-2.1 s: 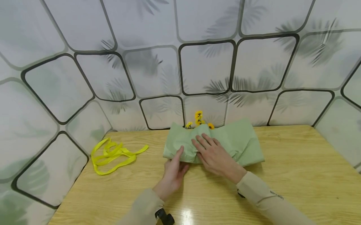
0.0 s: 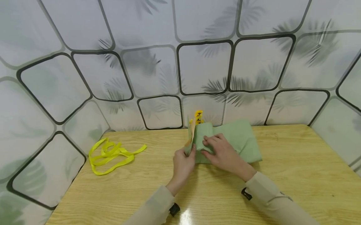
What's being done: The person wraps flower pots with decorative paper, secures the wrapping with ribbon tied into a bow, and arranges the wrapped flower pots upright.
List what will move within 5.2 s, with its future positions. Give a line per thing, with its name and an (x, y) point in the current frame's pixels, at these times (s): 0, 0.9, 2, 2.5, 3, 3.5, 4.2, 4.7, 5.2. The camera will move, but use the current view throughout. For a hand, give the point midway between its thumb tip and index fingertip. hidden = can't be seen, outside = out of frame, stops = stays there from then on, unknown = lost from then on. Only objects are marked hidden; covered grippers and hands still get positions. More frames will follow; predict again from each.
green wrapping paper: (222, 143) (223, 143) (224, 142) (224, 142) (224, 142) (223, 143) (220, 152) (222, 152) (223, 153)
yellow potted flowers: (198, 118) (198, 118) (198, 118) (198, 118) (201, 117) (201, 119) (195, 125) stops
left hand: (196, 149) (201, 146) (201, 146) (202, 148) (202, 144) (200, 150) (199, 156) (202, 155) (202, 155)
right hand: (202, 148) (207, 142) (207, 146) (208, 146) (205, 142) (204, 148) (208, 151) (249, 137) (248, 138)

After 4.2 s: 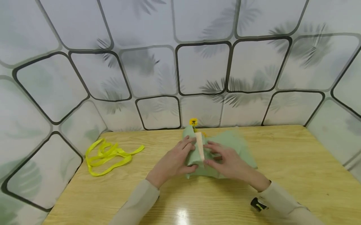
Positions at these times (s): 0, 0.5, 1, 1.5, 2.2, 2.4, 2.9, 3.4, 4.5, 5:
left hand: (197, 157) (201, 155) (200, 155) (203, 157) (202, 157) (202, 157) (202, 157) (207, 161) (209, 159) (206, 154)
right hand: (206, 152) (247, 138) (246, 138) (240, 136) (214, 160) (224, 151) (239, 148) (241, 148) (228, 133) (218, 127)

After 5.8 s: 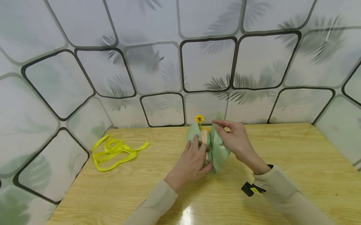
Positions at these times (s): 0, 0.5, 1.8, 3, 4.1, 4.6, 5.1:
green wrapping paper: (213, 149) (211, 148) (200, 154) (199, 149) (198, 146) stops
left hand: (208, 155) (206, 150) (193, 141) (189, 140) (192, 132) (188, 134) (192, 145)
right hand: (214, 124) (214, 123) (204, 134) (203, 146) (200, 165) (196, 166) (195, 167)

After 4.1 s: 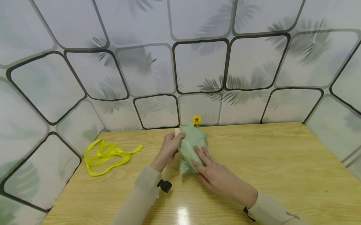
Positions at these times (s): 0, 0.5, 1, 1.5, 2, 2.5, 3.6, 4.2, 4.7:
left hand: (186, 134) (182, 136) (187, 146) (185, 150) (185, 153) (187, 163) (189, 160) stops
right hand: (194, 166) (190, 168) (189, 168) (195, 155) (193, 156) (193, 156) (198, 162) (195, 158) (195, 158)

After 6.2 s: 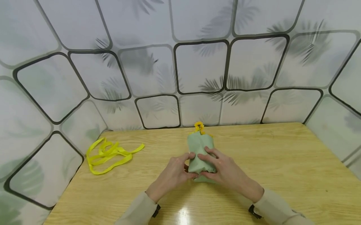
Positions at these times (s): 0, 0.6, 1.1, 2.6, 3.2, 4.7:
yellow ribbon: (110, 153) (110, 153) (110, 153) (123, 149) (143, 150) (134, 139)
left hand: (197, 166) (197, 167) (168, 147) (134, 128) (156, 111) (195, 114)

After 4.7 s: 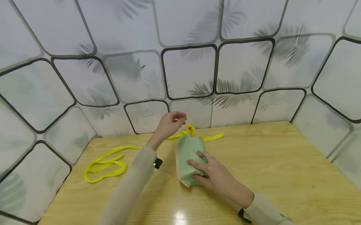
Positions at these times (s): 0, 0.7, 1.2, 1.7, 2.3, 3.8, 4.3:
yellow potted flowers: (190, 130) (186, 134) stops
yellow ribbon: (123, 150) (123, 150) (123, 150) (123, 150) (130, 148) (203, 142) hidden
left hand: (186, 119) (186, 174) (187, 177) (193, 177) stops
right hand: (189, 170) (190, 171) (190, 174) (203, 169) (213, 139) (276, 137) unknown

